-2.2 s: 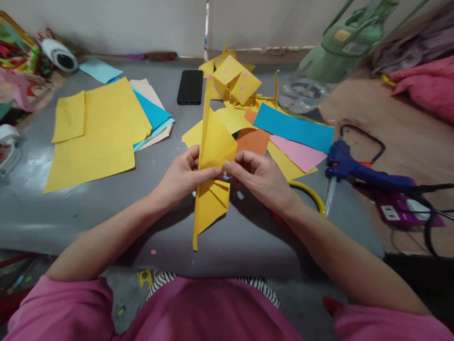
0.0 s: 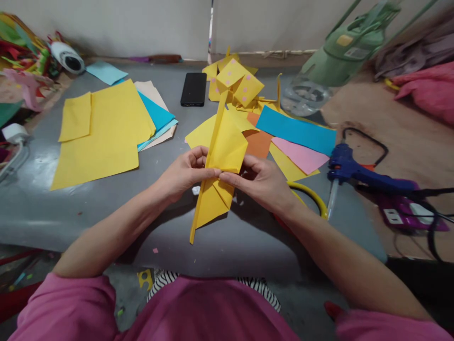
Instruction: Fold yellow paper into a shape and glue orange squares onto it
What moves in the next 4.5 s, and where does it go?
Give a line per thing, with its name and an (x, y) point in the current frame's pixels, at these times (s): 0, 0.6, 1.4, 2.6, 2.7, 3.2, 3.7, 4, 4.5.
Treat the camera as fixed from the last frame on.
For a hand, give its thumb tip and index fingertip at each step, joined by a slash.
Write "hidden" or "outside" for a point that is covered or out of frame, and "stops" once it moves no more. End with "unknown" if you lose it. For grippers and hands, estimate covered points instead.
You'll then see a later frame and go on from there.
folded yellow paper piece: (216, 169) (215, 166) (219, 151) (278, 131) (277, 131) (216, 143) (214, 147) (211, 131) (214, 206)
left hand: (226, 171)/(218, 158) (226, 169)/(220, 154) (218, 146)/(217, 157) (166, 111)/(197, 131) (186, 119)/(215, 146) (207, 139)/(210, 145) (204, 143)/(203, 144) (208, 142)/(213, 142) (197, 207)/(215, 196)
right hand: (217, 177)/(217, 165) (228, 163)/(225, 175) (264, 127)/(249, 142) (312, 121)/(322, 111) (309, 123)/(316, 116) (262, 137)/(251, 134) (253, 144)/(237, 141) (245, 150)/(240, 130) (229, 245)/(223, 234)

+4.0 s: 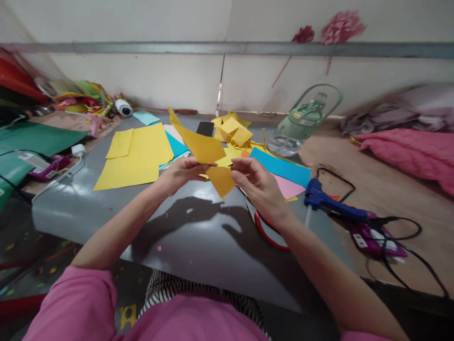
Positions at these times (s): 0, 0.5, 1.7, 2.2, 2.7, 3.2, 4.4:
folded yellow paper piece: (211, 159) (211, 215) (211, 215) (212, 214) (212, 216) (213, 218) (213, 210)
left hand: (209, 165)/(213, 167) (197, 216)/(212, 209) (207, 234)/(212, 212) (210, 239)/(212, 212) (213, 240)/(212, 212) (211, 236)/(210, 211) (202, 233)/(207, 234)
right hand: (229, 170)/(229, 160) (220, 247)/(215, 236) (214, 233)/(215, 215) (212, 232)/(214, 208) (214, 238)/(213, 210) (224, 238)/(226, 214) (223, 234)/(223, 228)

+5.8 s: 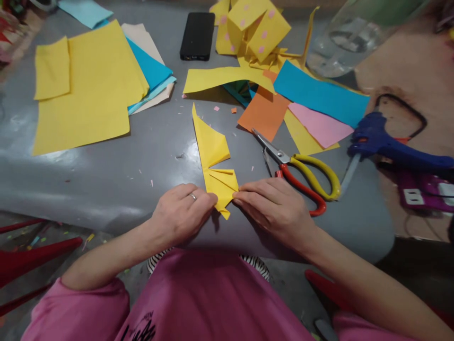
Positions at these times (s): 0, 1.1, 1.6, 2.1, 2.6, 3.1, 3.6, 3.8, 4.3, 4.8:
folded yellow paper piece: (216, 168) (214, 156) (214, 156) (210, 157) (210, 157) (209, 159) (207, 161) (206, 162) (207, 164) (209, 169)
left hand: (212, 200)/(212, 205) (206, 189)/(208, 167) (208, 180)/(209, 164) (208, 183)/(210, 172) (206, 185)/(213, 164) (204, 187)/(206, 171) (206, 189)/(207, 175) (210, 193)/(207, 175) (220, 213)/(208, 179) (210, 191)/(215, 190)
right hand: (236, 199)/(234, 198) (232, 193)/(232, 188) (233, 194)/(229, 187) (235, 191)/(221, 184) (233, 191)/(223, 180) (233, 191)/(224, 181) (232, 191)/(224, 180) (234, 192)/(227, 176) (225, 212)/(223, 196) (237, 199)/(234, 195)

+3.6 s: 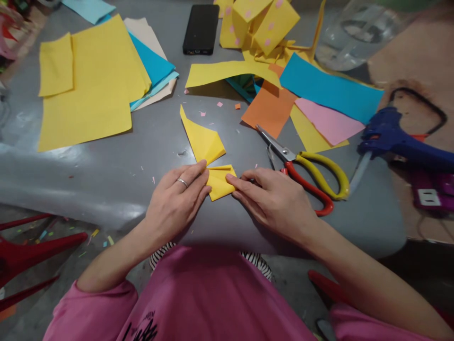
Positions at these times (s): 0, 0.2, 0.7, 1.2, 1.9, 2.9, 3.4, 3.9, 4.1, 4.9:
folded yellow paper piece: (210, 158) (209, 159) (210, 161) (212, 167) (215, 134) (218, 134) (219, 137) (221, 142) (222, 142) (218, 151)
left hand: (208, 187)/(210, 172) (213, 191)/(210, 172) (223, 211)/(211, 177) (213, 188)/(218, 187) (248, 110)/(235, 117) (239, 115)/(232, 117) (242, 118)/(235, 118) (238, 124)/(235, 119) (242, 123)/(240, 119) (255, 109)/(246, 112)
right hand: (235, 189)/(227, 178) (237, 190)/(230, 174) (227, 211)/(226, 194) (241, 197)/(237, 193) (260, 114)/(263, 131) (282, 94)/(261, 119) (263, 120)/(260, 132) (262, 123)/(262, 117) (262, 123)/(263, 115) (255, 128)/(255, 125)

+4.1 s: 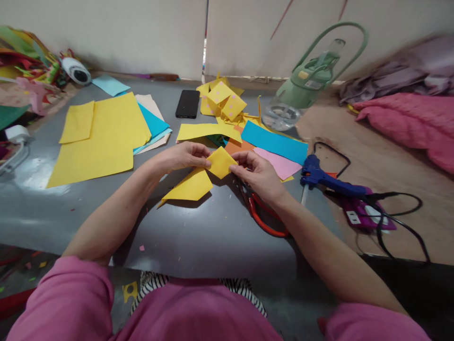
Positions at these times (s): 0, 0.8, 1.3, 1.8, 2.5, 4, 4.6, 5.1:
folded yellow paper piece: (201, 178) (199, 185) (201, 187) (202, 190) (196, 190) (249, 203) (241, 198) (238, 199)
left hand: (214, 165)/(214, 162) (222, 157)/(217, 158) (222, 159)/(217, 159) (222, 161)/(217, 161) (224, 164)/(218, 168) (228, 172)/(227, 174) (231, 164)/(222, 172) (230, 166)/(225, 169)
right hand: (228, 166)/(229, 160) (223, 169)/(224, 166) (222, 168)/(224, 166) (222, 168)/(224, 172) (221, 170)/(225, 179) (230, 162)/(228, 167) (227, 165)/(226, 168) (225, 168)/(228, 165)

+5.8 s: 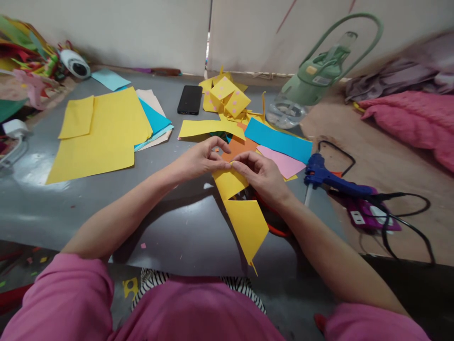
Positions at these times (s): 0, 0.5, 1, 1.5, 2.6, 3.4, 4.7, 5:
folded yellow paper piece: (238, 204) (234, 196) (225, 194) (221, 194) (201, 178) (198, 175) (207, 165) (207, 166)
left hand: (234, 165)/(229, 155) (230, 162)/(226, 160) (229, 157)/(226, 158) (233, 161)/(228, 161) (228, 165)/(228, 160) (226, 160)/(215, 167) (225, 168)/(222, 169) (231, 167)/(226, 163)
right hand: (230, 162)/(232, 166) (236, 158)/(234, 153) (235, 159)/(235, 157) (231, 162)/(234, 163) (233, 158)/(232, 170) (228, 162)/(235, 181) (230, 166)/(229, 167) (231, 164)/(233, 165)

